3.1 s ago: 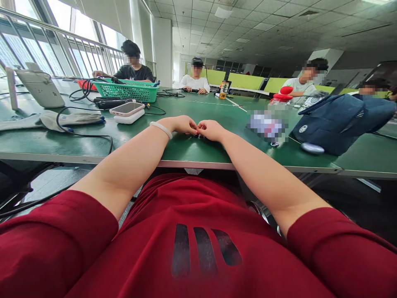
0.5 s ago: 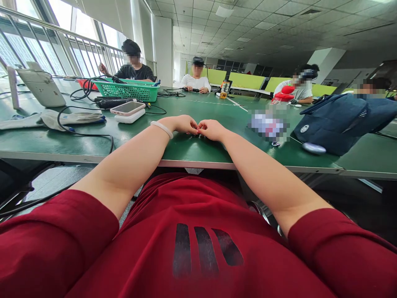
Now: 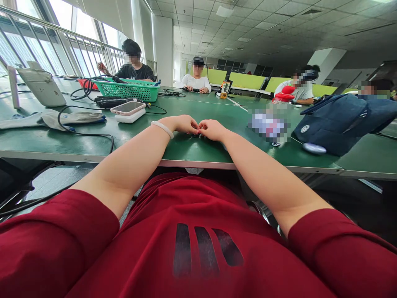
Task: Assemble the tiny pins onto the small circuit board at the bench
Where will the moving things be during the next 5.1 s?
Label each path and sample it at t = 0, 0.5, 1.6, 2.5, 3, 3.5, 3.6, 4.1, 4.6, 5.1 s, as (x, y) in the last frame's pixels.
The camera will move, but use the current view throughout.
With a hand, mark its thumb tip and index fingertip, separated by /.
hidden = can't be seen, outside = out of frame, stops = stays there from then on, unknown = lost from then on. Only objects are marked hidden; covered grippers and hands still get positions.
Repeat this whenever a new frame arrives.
left hand: (199, 134)/(198, 135) (198, 135)/(198, 135) (198, 135)/(197, 135) (199, 134)/(197, 135) (199, 135)/(197, 135) (196, 135)/(198, 133) (196, 135)/(197, 133) (194, 133)/(195, 131) (191, 134)/(192, 128) (190, 134)/(193, 128)

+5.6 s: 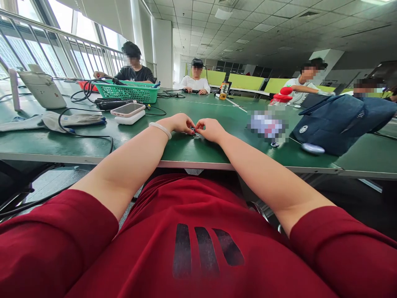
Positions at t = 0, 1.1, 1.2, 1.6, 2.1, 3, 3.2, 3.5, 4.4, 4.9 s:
small circuit board: (193, 130) (194, 130) (194, 130) (195, 129) (191, 129) (193, 129) (194, 127) (195, 125) (196, 121) (196, 120)
left hand: (193, 136)/(194, 130) (195, 137)/(195, 132) (195, 136)/(195, 132) (195, 136)/(195, 131) (192, 134)/(192, 130) (193, 134)/(193, 130) (195, 133)/(194, 129) (198, 130)/(197, 129) (199, 124)/(198, 124) (200, 124)/(198, 124)
right hand: (197, 130)/(196, 131) (196, 129)/(196, 132) (196, 129)/(196, 131) (196, 128)/(196, 130) (197, 134)/(194, 135) (198, 127)/(197, 128) (198, 127)/(196, 128) (197, 125)/(196, 126) (198, 119)/(198, 122) (198, 119)/(198, 122)

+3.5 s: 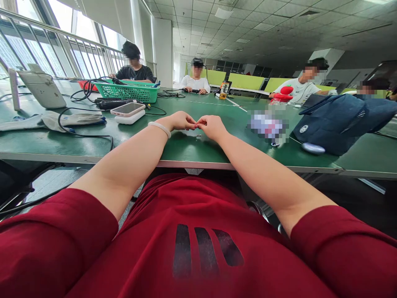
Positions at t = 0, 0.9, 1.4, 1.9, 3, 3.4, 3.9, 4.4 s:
right hand: (197, 125)/(196, 126) (198, 118)/(198, 122) (198, 118)/(198, 122) (199, 122)/(198, 125) (193, 133)/(197, 136) stops

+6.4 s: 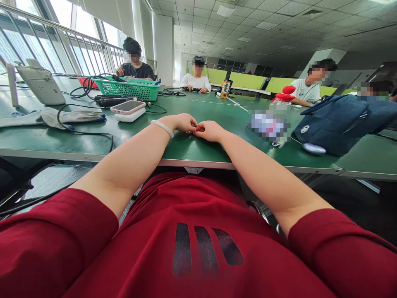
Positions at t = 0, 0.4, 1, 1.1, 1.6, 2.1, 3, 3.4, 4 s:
right hand: (194, 134)/(196, 134) (194, 135)/(197, 135) (194, 135)/(197, 135) (194, 135)/(197, 135) (197, 132)/(197, 134) (200, 134)/(200, 133) (201, 132)/(201, 134) (200, 131)/(201, 133) (204, 133)/(202, 132)

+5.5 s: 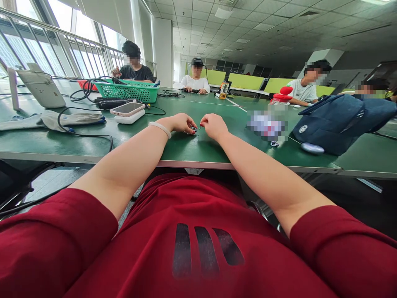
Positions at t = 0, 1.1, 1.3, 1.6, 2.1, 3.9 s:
left hand: (194, 135)/(196, 130) (198, 130)/(200, 125) stops

